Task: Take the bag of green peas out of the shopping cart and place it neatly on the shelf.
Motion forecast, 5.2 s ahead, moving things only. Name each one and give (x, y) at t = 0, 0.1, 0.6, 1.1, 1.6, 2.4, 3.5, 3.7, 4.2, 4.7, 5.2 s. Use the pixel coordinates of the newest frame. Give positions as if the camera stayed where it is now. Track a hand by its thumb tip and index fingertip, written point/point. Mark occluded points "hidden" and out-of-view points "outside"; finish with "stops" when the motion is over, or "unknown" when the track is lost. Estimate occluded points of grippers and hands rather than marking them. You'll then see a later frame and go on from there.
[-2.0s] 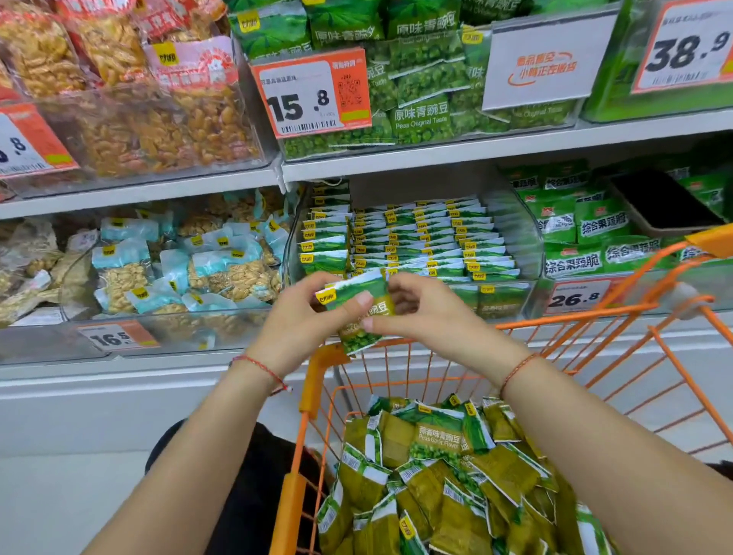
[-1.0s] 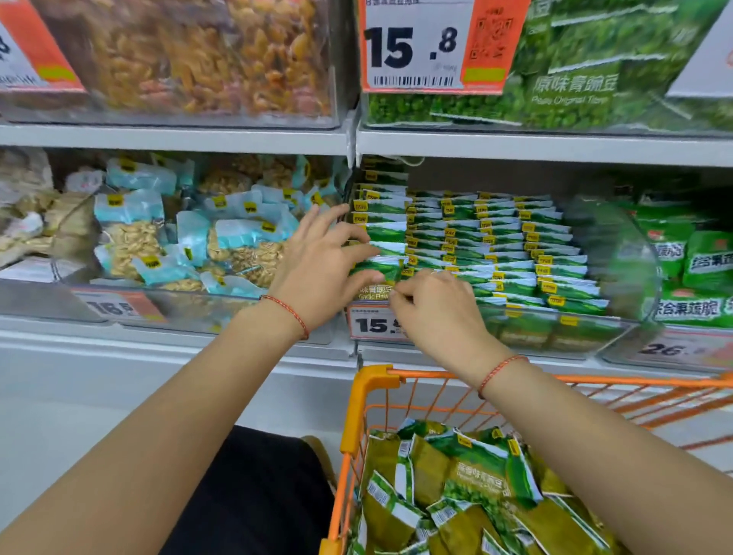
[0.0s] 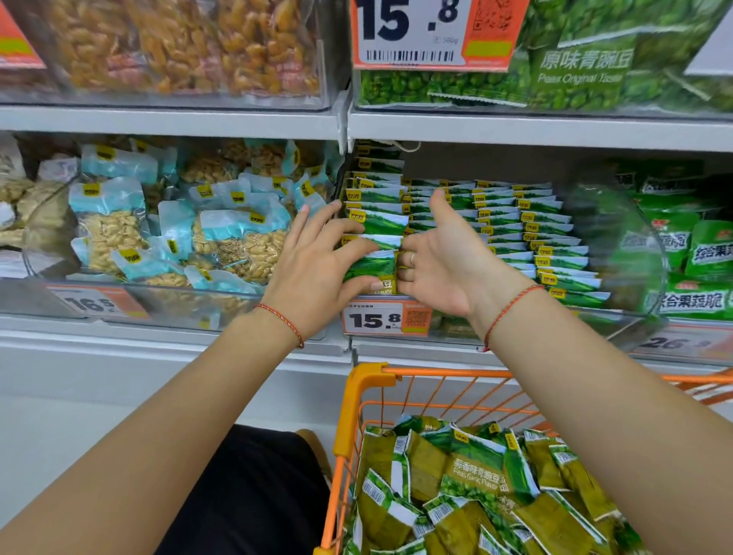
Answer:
stack of green pea packets: hidden hidden hidden hidden hidden (561, 522) (576, 453) (582, 459) (568, 441) (551, 476) (607, 469)
left hand: (381, 281)/(368, 252) (382, 279)/(371, 252) (391, 271)/(371, 237) (529, 457)/(527, 431) outside (583, 545)/(553, 459) (597, 478)/(557, 398) (594, 472)/(555, 401) (581, 464)/(507, 379) (594, 484)/(509, 385) (541, 474)/(620, 469)
right hand: (431, 187)/(380, 245) (430, 184)/(377, 239) (440, 194)/(411, 222) (557, 413)/(585, 458) outside outside (633, 535)/(596, 505) (719, 507)/(669, 430) (642, 471)/(636, 426) (597, 498)/(591, 439) (628, 462)/(623, 421)

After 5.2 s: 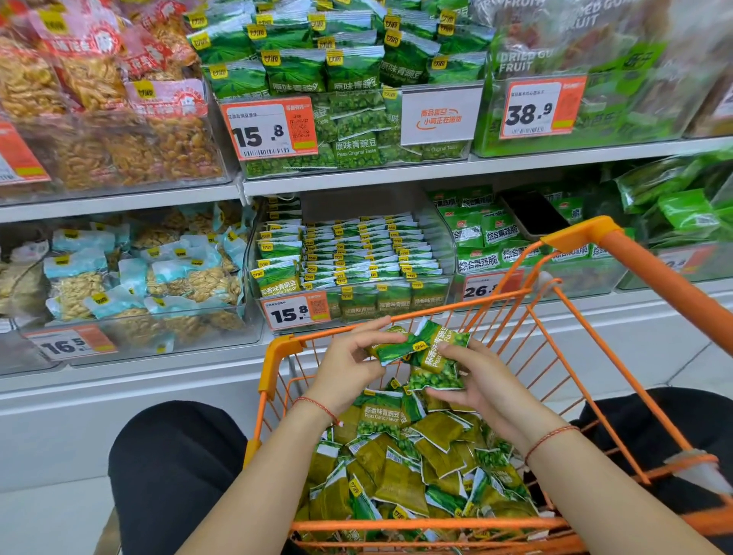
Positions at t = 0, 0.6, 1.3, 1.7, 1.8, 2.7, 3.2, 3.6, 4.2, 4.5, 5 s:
stack of green pea packets: (424, 354) (422, 348) (416, 351) (412, 347) (409, 354) (414, 351) (419, 342) (364, 249) (327, 216) (317, 215) (318, 214)
left hand: (387, 365)/(411, 338) (392, 365)/(382, 339) (410, 365)/(417, 362) (399, 363)/(396, 350) (400, 365)/(398, 352) (407, 374)/(398, 367) (406, 369)/(395, 364) (350, 266)/(341, 250) (276, 248)/(273, 244) stops
right hand: (430, 345)/(448, 337) (437, 349)/(461, 325) (435, 344)/(437, 333) (439, 337)/(448, 317) (435, 337)/(437, 321) (425, 336)/(433, 314) (400, 364)/(426, 331) (359, 269)/(369, 244) (318, 218)/(338, 212) (304, 220)/(323, 197) (313, 215)/(331, 203)

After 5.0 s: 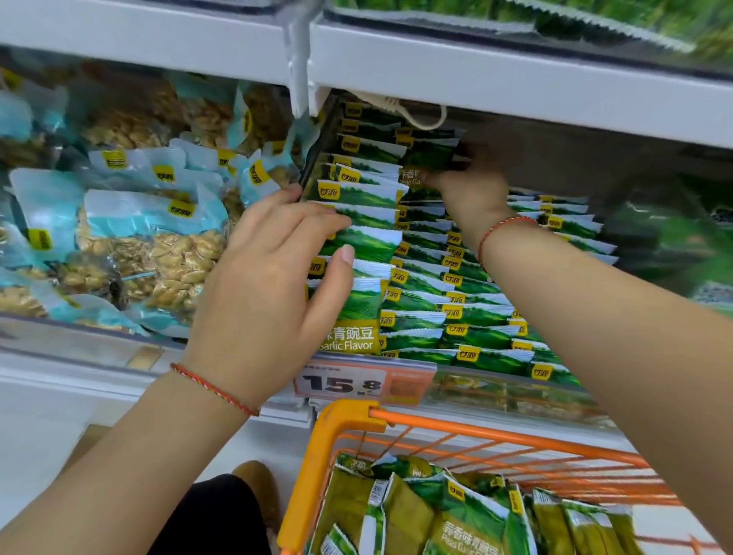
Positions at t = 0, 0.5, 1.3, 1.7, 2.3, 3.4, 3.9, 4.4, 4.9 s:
stack of green pea packets: hidden hidden hidden hidden hidden outside (612, 539) outside (582, 550)
left hand: (340, 243)/(337, 221) (340, 242)/(337, 220) (337, 243)/(338, 221) (337, 246)/(342, 217) outside outside/(460, 457) outside/(578, 514) outside/(612, 548) outside/(480, 427)
right hand: (420, 161)/(456, 143) (406, 162)/(438, 187) (429, 187)/(430, 191) (503, 205)/(499, 206) outside outside/(592, 495) outside/(686, 491) outside outside/(649, 499)

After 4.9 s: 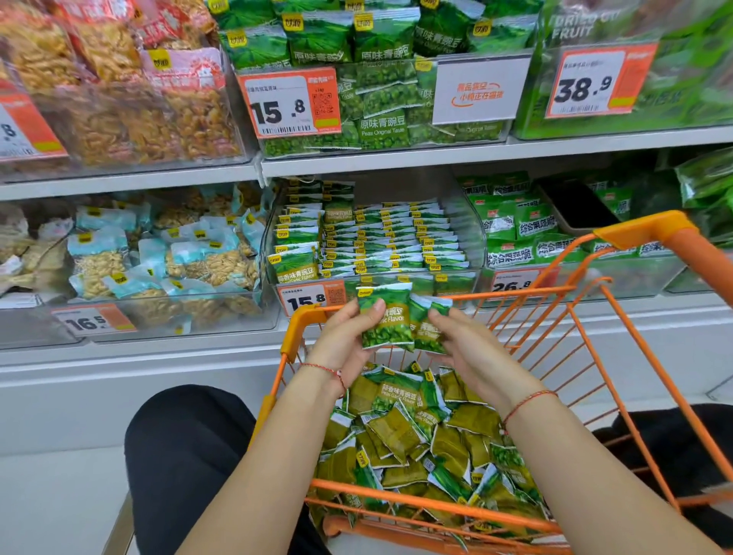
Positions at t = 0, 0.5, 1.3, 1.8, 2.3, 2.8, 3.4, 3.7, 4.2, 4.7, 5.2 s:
stack of green pea packets: (401, 318) (399, 317) (406, 319) (362, 233) (352, 212) (344, 212) (339, 218) stops
left hand: (394, 302)/(365, 295) (384, 296)/(377, 293) (396, 297)/(374, 288) (347, 217)/(338, 211) (277, 214)/(270, 204) (279, 214)/(271, 203) (280, 219)/(270, 205) (282, 221)/(274, 206) (279, 223)/(276, 208) (378, 356)/(382, 364) (344, 479)/(373, 456)
right hand: (428, 309)/(441, 306) (417, 311)/(421, 310) (392, 323)/(398, 305) (345, 245)/(351, 232) (332, 221)/(366, 213) (338, 219)/(352, 206) (335, 213)/(350, 221) (338, 219)/(356, 207) (350, 215)/(366, 199) (382, 343)/(400, 354) (405, 469)/(379, 402)

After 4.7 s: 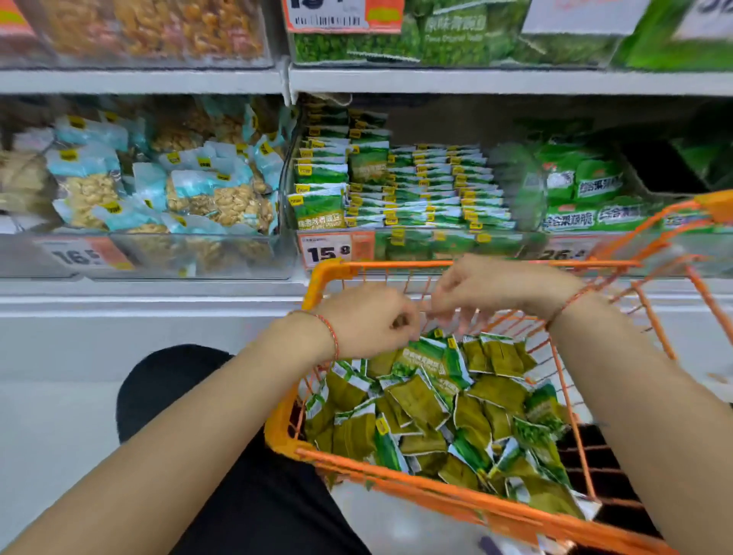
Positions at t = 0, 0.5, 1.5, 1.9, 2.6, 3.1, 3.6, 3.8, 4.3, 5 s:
stack of green pea packets: hidden hidden (445, 285) (437, 300) (435, 309) (456, 306) (448, 291) (448, 287) (440, 288) (461, 296)
left hand: (415, 324)/(417, 332) (365, 446)/(393, 422) (434, 288)/(447, 279) (412, 283)/(438, 282) (425, 291)/(429, 291) (469, 295)/(459, 257) (438, 284)/(402, 227) (433, 276)/(399, 233) (454, 278)/(398, 231) (453, 280)/(426, 258)
right hand: (420, 309)/(439, 323) (426, 438)/(401, 367) (496, 295)/(476, 264) (458, 310)/(452, 270) (452, 288)/(453, 270) (451, 301)/(456, 294) (459, 288)/(471, 271) (460, 282)/(472, 263) (461, 269)/(457, 252) (470, 259)/(485, 252)

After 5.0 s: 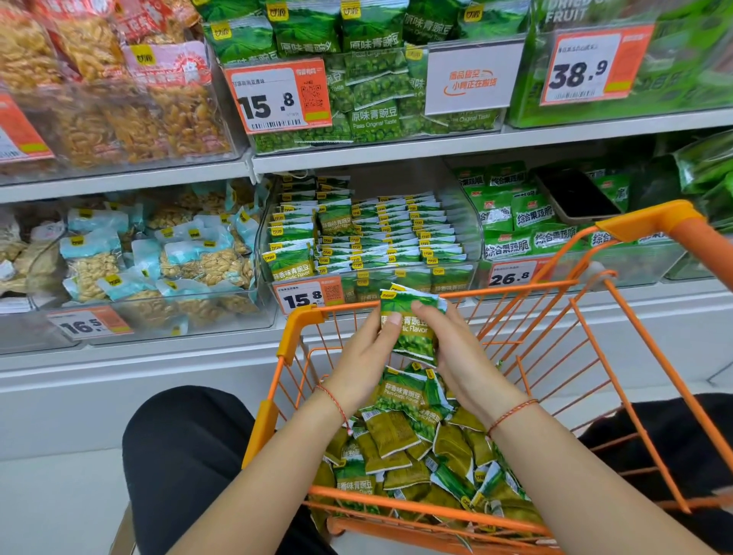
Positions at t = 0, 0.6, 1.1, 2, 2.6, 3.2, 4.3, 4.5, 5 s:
stack of green pea packets: (411, 323) (412, 328) (396, 319) (371, 268) (343, 218) (341, 212) (329, 221) stops
left hand: (398, 310)/(381, 294) (414, 324)/(399, 321) (386, 325)/(379, 310) (355, 270)/(363, 264) (243, 217)/(252, 208) (252, 219)/(269, 215) (253, 224)/(267, 220) stops
right hand: (407, 290)/(433, 283) (404, 294)/(432, 287) (383, 312)/(417, 287) (354, 278)/(373, 256) (335, 226)/(357, 214) (349, 222)/(346, 219) (331, 226)/(348, 197) (347, 189)/(357, 192) unknown

